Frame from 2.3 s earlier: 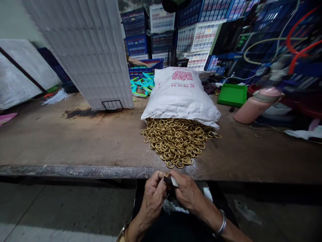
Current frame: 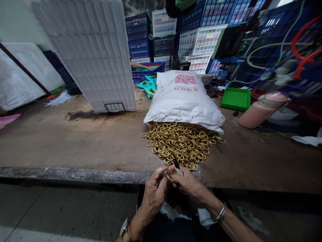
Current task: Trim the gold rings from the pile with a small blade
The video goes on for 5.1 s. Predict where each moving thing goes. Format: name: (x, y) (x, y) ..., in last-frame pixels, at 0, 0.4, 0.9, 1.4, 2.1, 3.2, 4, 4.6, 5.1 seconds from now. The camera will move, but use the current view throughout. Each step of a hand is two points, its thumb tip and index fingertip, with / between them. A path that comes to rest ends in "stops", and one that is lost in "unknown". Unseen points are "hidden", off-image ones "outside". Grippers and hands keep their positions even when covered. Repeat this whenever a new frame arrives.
small blade with white handle: (178, 167) (178, 169) (174, 174) (174, 171) (170, 177) (169, 179) (171, 176) (169, 178) (169, 181)
gold ring: (167, 173) (167, 178) (165, 176) (166, 178) (162, 174) (162, 175) (162, 179) stops
left hand: (167, 178)/(170, 169) (164, 178)/(170, 181) (166, 177)/(166, 184) (165, 176)/(166, 184) (163, 172)/(162, 180) (160, 174)/(159, 180) (160, 176)/(164, 183) (158, 175)/(162, 183) (164, 178)/(165, 187)
right hand: (169, 173)/(169, 176) (170, 172)/(169, 178) (166, 173)/(169, 180) (167, 172)/(168, 182) (169, 179)/(167, 182) (175, 185)/(165, 181) (163, 174)/(167, 185) (163, 177)/(167, 186) (165, 182)/(166, 186)

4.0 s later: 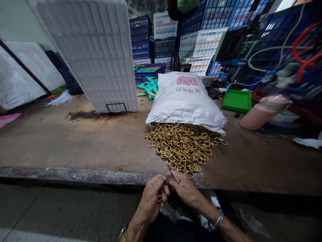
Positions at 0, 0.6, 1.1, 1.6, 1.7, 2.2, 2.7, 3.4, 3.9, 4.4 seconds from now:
small blade with white handle: (174, 177) (172, 180) (172, 182) (217, 152) (220, 151) (212, 149) (195, 166) (186, 166) (187, 169) (178, 178)
bunch of gold rings: (160, 195) (158, 193) (162, 196) (165, 192) (166, 192) (165, 190) hidden hidden hidden hidden
gold ring: hidden hidden hidden hidden hidden hidden (187, 166) (177, 171) (178, 175) (174, 172)
left hand: (163, 177)/(167, 184) (161, 176)/(165, 185) (167, 179)/(168, 188) (170, 179)/(171, 185) (169, 178)/(171, 183) (168, 174)/(168, 183) (177, 174)/(176, 172) (179, 174)/(177, 179) (178, 175)/(178, 184) (176, 173)/(174, 180)
right hand: (166, 175)/(170, 186) (166, 179)/(170, 187) (168, 183)/(169, 187) (211, 150)/(208, 152) (216, 150)/(214, 152) (213, 151)/(211, 150) (187, 164)/(188, 169) (178, 168)/(177, 174) (179, 168)/(181, 176) (187, 186)/(177, 181)

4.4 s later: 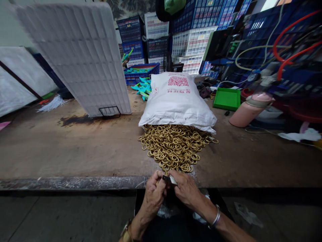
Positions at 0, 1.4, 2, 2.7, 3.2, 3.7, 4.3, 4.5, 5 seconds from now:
small blade with white handle: (171, 179) (195, 159) (197, 161) (207, 152) (196, 154) (191, 160) (187, 163) (189, 160) (186, 158)
gold ring: hidden hidden hidden (198, 153) (184, 157) (180, 160) (178, 164) (180, 162) (178, 160)
right hand: (179, 187)/(170, 182) (195, 162)/(192, 161) (195, 162)/(194, 165) (197, 152)/(199, 156) (185, 156)/(186, 160) (183, 160)/(184, 162) (180, 161)/(183, 168) (181, 158)/(182, 164) (179, 157)/(182, 163)

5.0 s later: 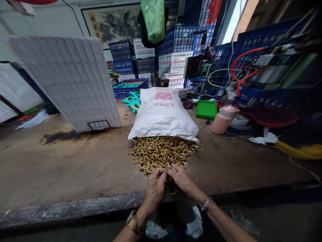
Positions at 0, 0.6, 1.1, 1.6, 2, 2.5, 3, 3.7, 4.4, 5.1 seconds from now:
small blade with white handle: (174, 169) (174, 169) (173, 171) (167, 174) (166, 174) (165, 175) (181, 168) (185, 162) (173, 188) (178, 191)
gold ring: (166, 171) (166, 172) (165, 171) (162, 170) (161, 170) (160, 171) (169, 181) (158, 184) hidden hidden
gold ring: hidden hidden hidden hidden hidden hidden hidden hidden (162, 187) (168, 195)
left hand: (167, 172)/(169, 176) (167, 170)/(166, 179) (164, 169)/(164, 177) (163, 168)/(162, 174) (162, 169)/(161, 175) (161, 173)/(161, 178) (167, 184)/(170, 191) (157, 180)/(160, 176) (164, 192)/(163, 183) (170, 196)/(169, 201)
right hand: (166, 168)/(170, 174) (167, 168)/(169, 173) (167, 170)/(169, 176) (172, 179)/(165, 176) (174, 178)/(166, 174) (173, 180)/(165, 176) (182, 170)/(178, 170) (185, 164)/(183, 164) (163, 186)/(166, 196) (170, 195)/(175, 206)

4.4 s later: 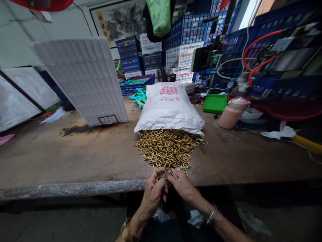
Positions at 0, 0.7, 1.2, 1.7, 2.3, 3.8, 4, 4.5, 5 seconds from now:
small blade with white handle: (174, 175) (179, 178) (177, 190) (181, 191) (188, 189) (186, 194) (187, 189) (184, 188) (184, 200)
bunch of gold rings: hidden hidden hidden (173, 209) (174, 213) (177, 205) (173, 216) (178, 205) hidden
gold ring: (164, 173) (170, 181) (174, 191) (177, 193) (180, 195) (174, 196) (176, 196) (171, 198) (171, 198)
left hand: (165, 177)/(166, 171) (171, 181)/(170, 186) (179, 191)/(178, 195) (183, 195)/(179, 197) (180, 191)/(177, 195) (177, 194)/(176, 202) (176, 190)/(177, 199) (179, 194)/(177, 200) (179, 195)/(177, 201)
right hand: (165, 173)/(168, 182) (171, 181)/(175, 191) (181, 194)/(176, 193) (184, 196)/(180, 193) (180, 189)/(178, 192) (177, 190)/(179, 200) (178, 189)/(179, 198) (177, 190)/(179, 199) (186, 202)/(182, 204)

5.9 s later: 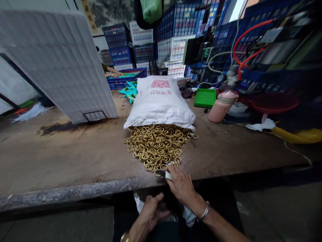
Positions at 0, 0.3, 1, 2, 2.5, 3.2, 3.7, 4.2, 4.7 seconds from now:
small blade with white handle: (166, 175) (165, 172) (171, 177) (167, 190) (168, 182) (161, 171) (170, 175) (167, 176) (170, 180)
gold ring: hidden hidden (164, 190) (160, 186) (162, 196) (150, 201) hidden hidden hidden
left hand: (163, 191)/(160, 195) (171, 201)/(169, 201) (161, 191)/(166, 189) (160, 186)/(161, 194) (159, 196)/(161, 205) (151, 185)/(154, 194) (159, 188)/(163, 183) (160, 184)/(160, 194) (157, 182)/(159, 191)
right hand: (171, 176)/(167, 169) (170, 174)/(167, 170) (164, 184)/(166, 188) (171, 194)/(166, 196) (175, 187)/(169, 184) (165, 173)/(163, 172) (163, 184)/(163, 185) (160, 180)/(163, 186) (163, 178)/(164, 187)

